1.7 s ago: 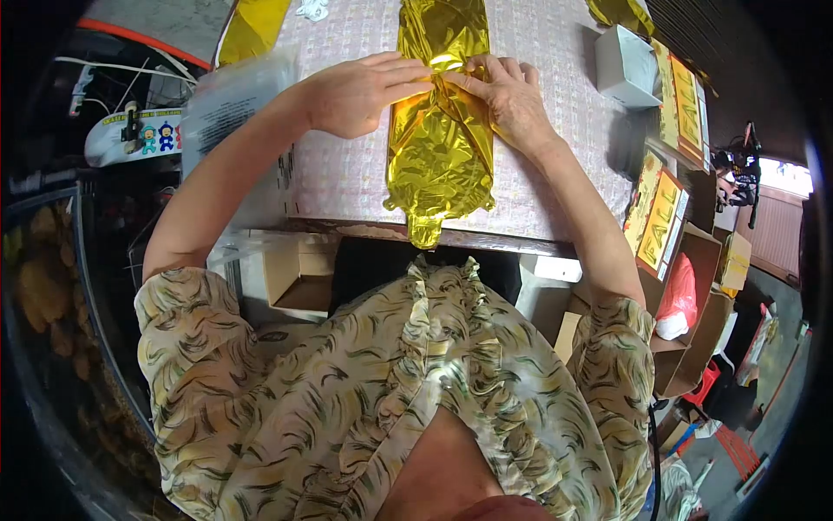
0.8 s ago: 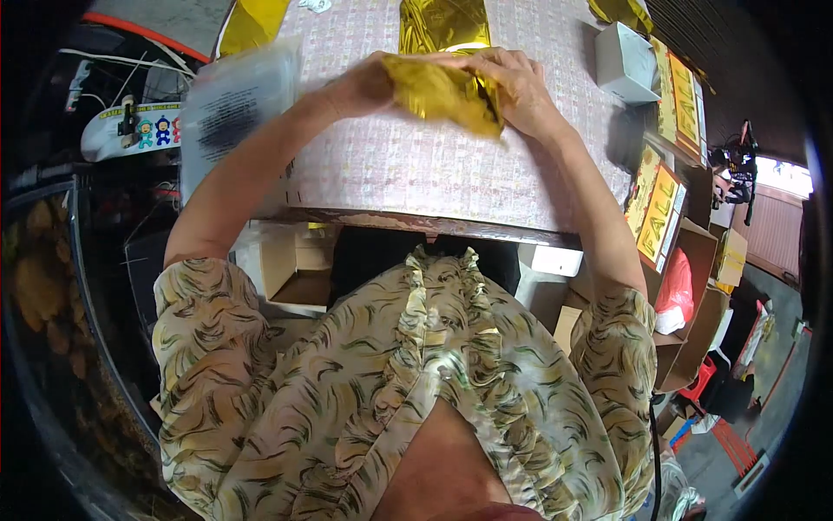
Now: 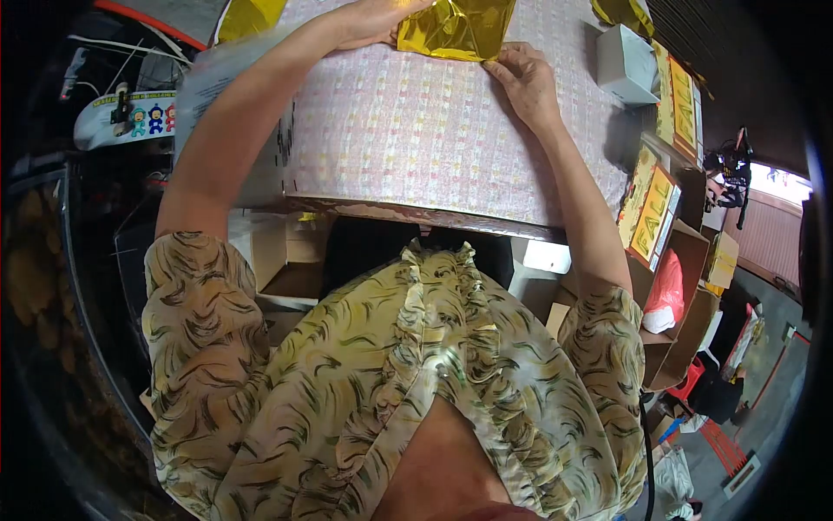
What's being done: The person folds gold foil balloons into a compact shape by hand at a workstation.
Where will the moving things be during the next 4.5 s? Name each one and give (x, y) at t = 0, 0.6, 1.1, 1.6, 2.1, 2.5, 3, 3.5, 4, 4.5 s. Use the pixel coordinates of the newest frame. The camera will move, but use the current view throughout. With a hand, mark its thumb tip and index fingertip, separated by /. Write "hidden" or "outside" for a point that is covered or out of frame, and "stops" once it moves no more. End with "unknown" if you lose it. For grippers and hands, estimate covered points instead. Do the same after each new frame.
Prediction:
gold foil balloon: (456, 26) (451, 26) (450, 19) (447, 20) (437, 12) (436, 8) (443, 11) (439, 11) (453, 23) (455, 16)
left hand: outside/(459, 6) (410, 39)/(398, 40) (407, 47)/(394, 48) (409, 50)/(393, 52) (407, 51)/(392, 53) (410, 34)/(408, 3) (429, 49)/(423, 1) (429, 57)/(424, 3) stops
right hand: (488, 64)/(489, 54) (487, 59)/(490, 57) (481, 56)/(493, 57) (486, 53)/(501, 56) (438, 22)/outside (441, 23)/outside (444, 20)/outside (432, 12)/outside outside outside/(491, 0)

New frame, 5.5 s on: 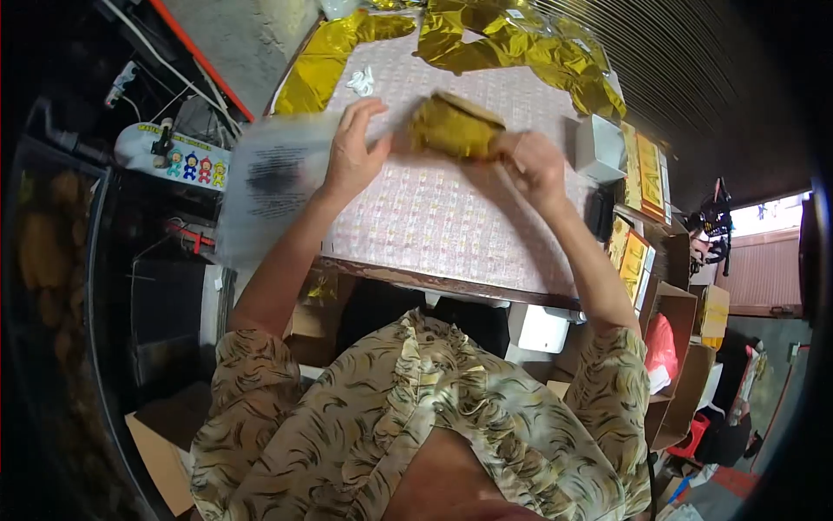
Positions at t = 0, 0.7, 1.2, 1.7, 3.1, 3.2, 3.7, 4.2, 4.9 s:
gold foil balloon: (453, 128) (467, 175) (467, 174) (465, 174) (464, 182) stops
left hand: (389, 136)/(382, 109) (411, 162)/(416, 152) (405, 154)/(408, 147) (411, 138)/(416, 131) (487, 157)/(501, 138) (488, 159)/(503, 139) (488, 158)/(500, 120) (485, 159)/(495, 123) (459, 101)/(467, 94)
right hand: (502, 158)/(499, 146) (504, 204)/(499, 193) (504, 202)/(499, 193) (505, 206)/(498, 194) (516, 186)/(510, 171) (511, 168)/(507, 155) (498, 140)/(499, 134) (513, 112)/(516, 102) (493, 112)/(500, 102)

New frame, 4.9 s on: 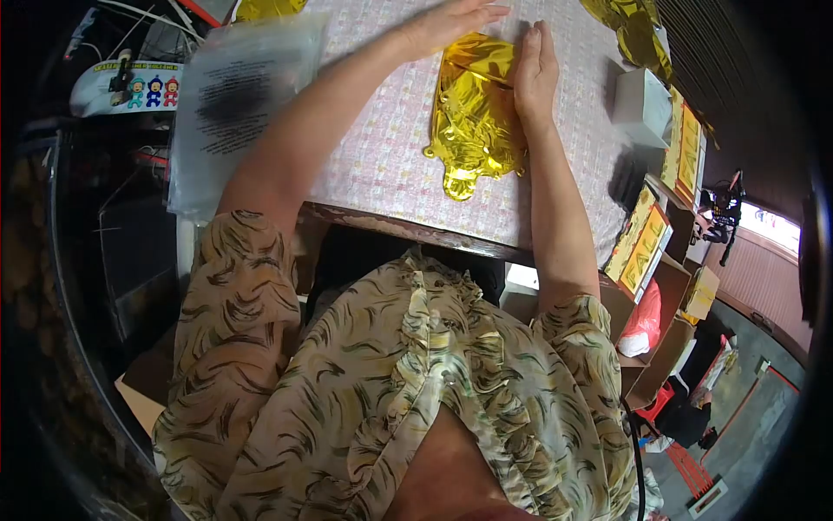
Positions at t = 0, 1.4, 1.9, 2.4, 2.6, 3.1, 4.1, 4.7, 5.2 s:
gold foil balloon: (478, 107) (485, 110) (487, 110) (492, 89) (494, 82) (487, 99) (489, 78) (486, 78) (484, 73)
left hand: (488, 10)/(497, 3) (476, 86)/(496, 41) (425, 111)/(468, 97) (454, 116)/(481, 106) (457, 112)/(477, 102) (439, 107)/(457, 87) (450, 95)/(436, 89) (438, 92)/(416, 85) (446, 96)/(424, 89)
right hand: (533, 33)/(540, 22) (537, 124)/(525, 108) (537, 124)/(526, 110) (539, 131)/(531, 115) (537, 133)/(533, 118) (532, 128)/(531, 113) (522, 117)/(523, 120) (526, 109)/(560, 77) (454, 116)/(496, 69)

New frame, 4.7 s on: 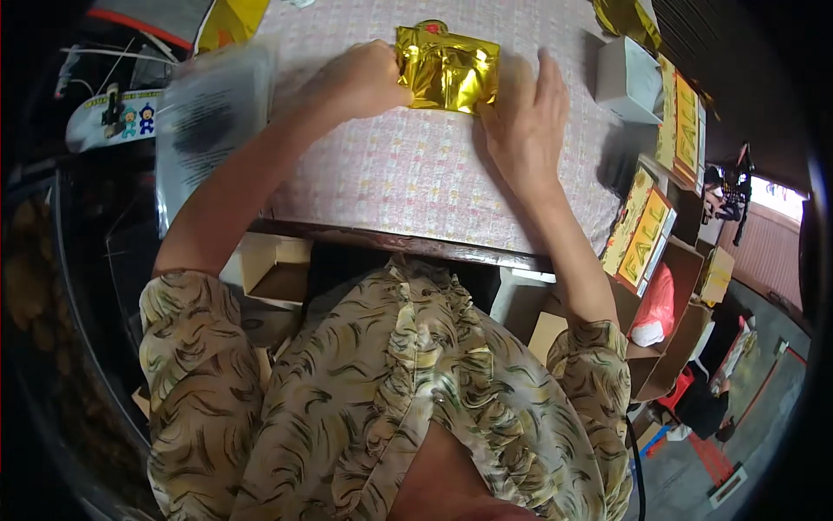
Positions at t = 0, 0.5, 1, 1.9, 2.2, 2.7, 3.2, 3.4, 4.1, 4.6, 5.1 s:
gold foil balloon: (446, 70) (436, 66) (436, 65) (448, 72) (447, 73) (443, 70) (432, 67) (432, 72) (426, 105) (425, 150) (429, 156)
left hand: (396, 93)/(375, 88) (400, 96)/(379, 92) (391, 94)/(383, 83) (426, 87)/(441, 51) (423, 85)/(441, 49) (426, 86)/(437, 47) (359, 39)/(367, 21) (383, 97)/(390, 84) (273, 9)/outside (380, 133)/(401, 113) (387, 135)/(405, 124)
right hand: (486, 98)/(517, 56) (409, 116)/(448, 59) (409, 116)/(448, 59) (429, 133)/(468, 76) (435, 135)/(471, 78) (408, 115)/(446, 59) (408, 117)/(446, 60) (407, 119)/(447, 60) (475, 109)/(443, 126) (496, 129)/(480, 115) (511, 129)/(495, 125)

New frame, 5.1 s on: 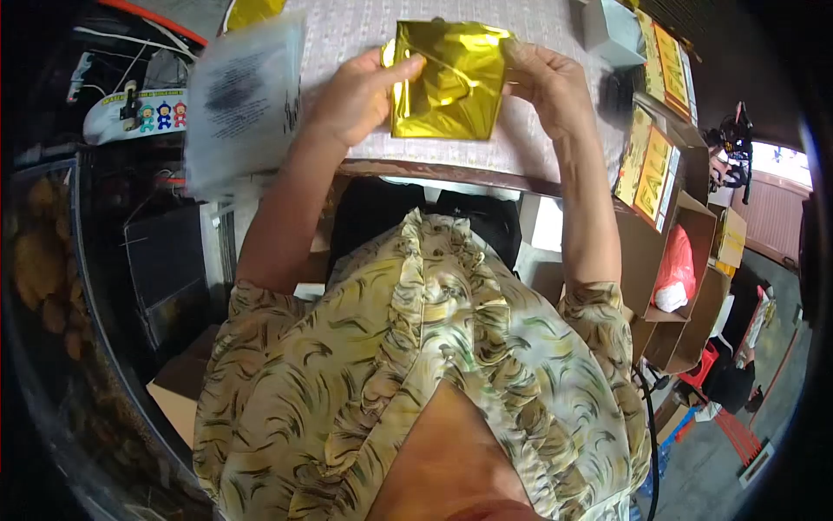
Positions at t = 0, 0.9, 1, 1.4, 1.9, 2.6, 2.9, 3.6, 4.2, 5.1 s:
gold foil balloon: (448, 79) (442, 30) (444, 32) (446, 30) (448, 35) (444, 37) (448, 37) (452, 38) (447, 61) (444, 71)
left hand: (412, 59)/(426, 56) (358, 28)/(362, 20) (369, 37)/(371, 23) (423, 31)/outside (428, 52)/(430, 14) (420, 55)/(432, 16) (421, 54)/(432, 15) (488, 43)/outside (436, 112)/(454, 81) (409, 53)/(420, 46)
right hand: (512, 52)/(500, 56) (447, 67)/(453, 63) (447, 74)/(453, 70) (439, 63)/(458, 26) (426, 81)/(459, 29) (431, 57)/(467, 14) (432, 53)/(465, 14) (487, 80)/(505, 22) (493, 92)/(482, 73) (495, 91)/(489, 76)

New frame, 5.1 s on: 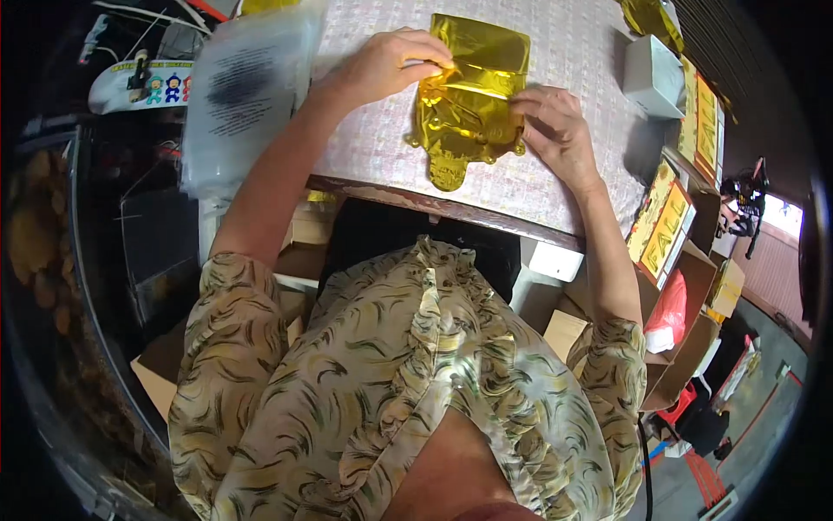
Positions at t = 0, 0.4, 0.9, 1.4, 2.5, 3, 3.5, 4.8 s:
gold foil balloon: (471, 96) (471, 96) (476, 79) (478, 70) (485, 66) (481, 69) (475, 67) (483, 74)
left hand: (435, 70)/(448, 64) (442, 78)/(446, 65) (505, 150)/(496, 118) (488, 113)/(468, 117) (478, 112)/(475, 104) (464, 34)/(468, 29) (439, 93)/(426, 84) (484, 67)/(474, 58)
right hand: (522, 127)/(518, 111) (519, 127)/(520, 112) (519, 125)/(520, 107) (514, 107)/(518, 101) (509, 120)/(505, 102) (510, 111)/(513, 104) (512, 102)/(518, 88) (513, 117)/(522, 99)

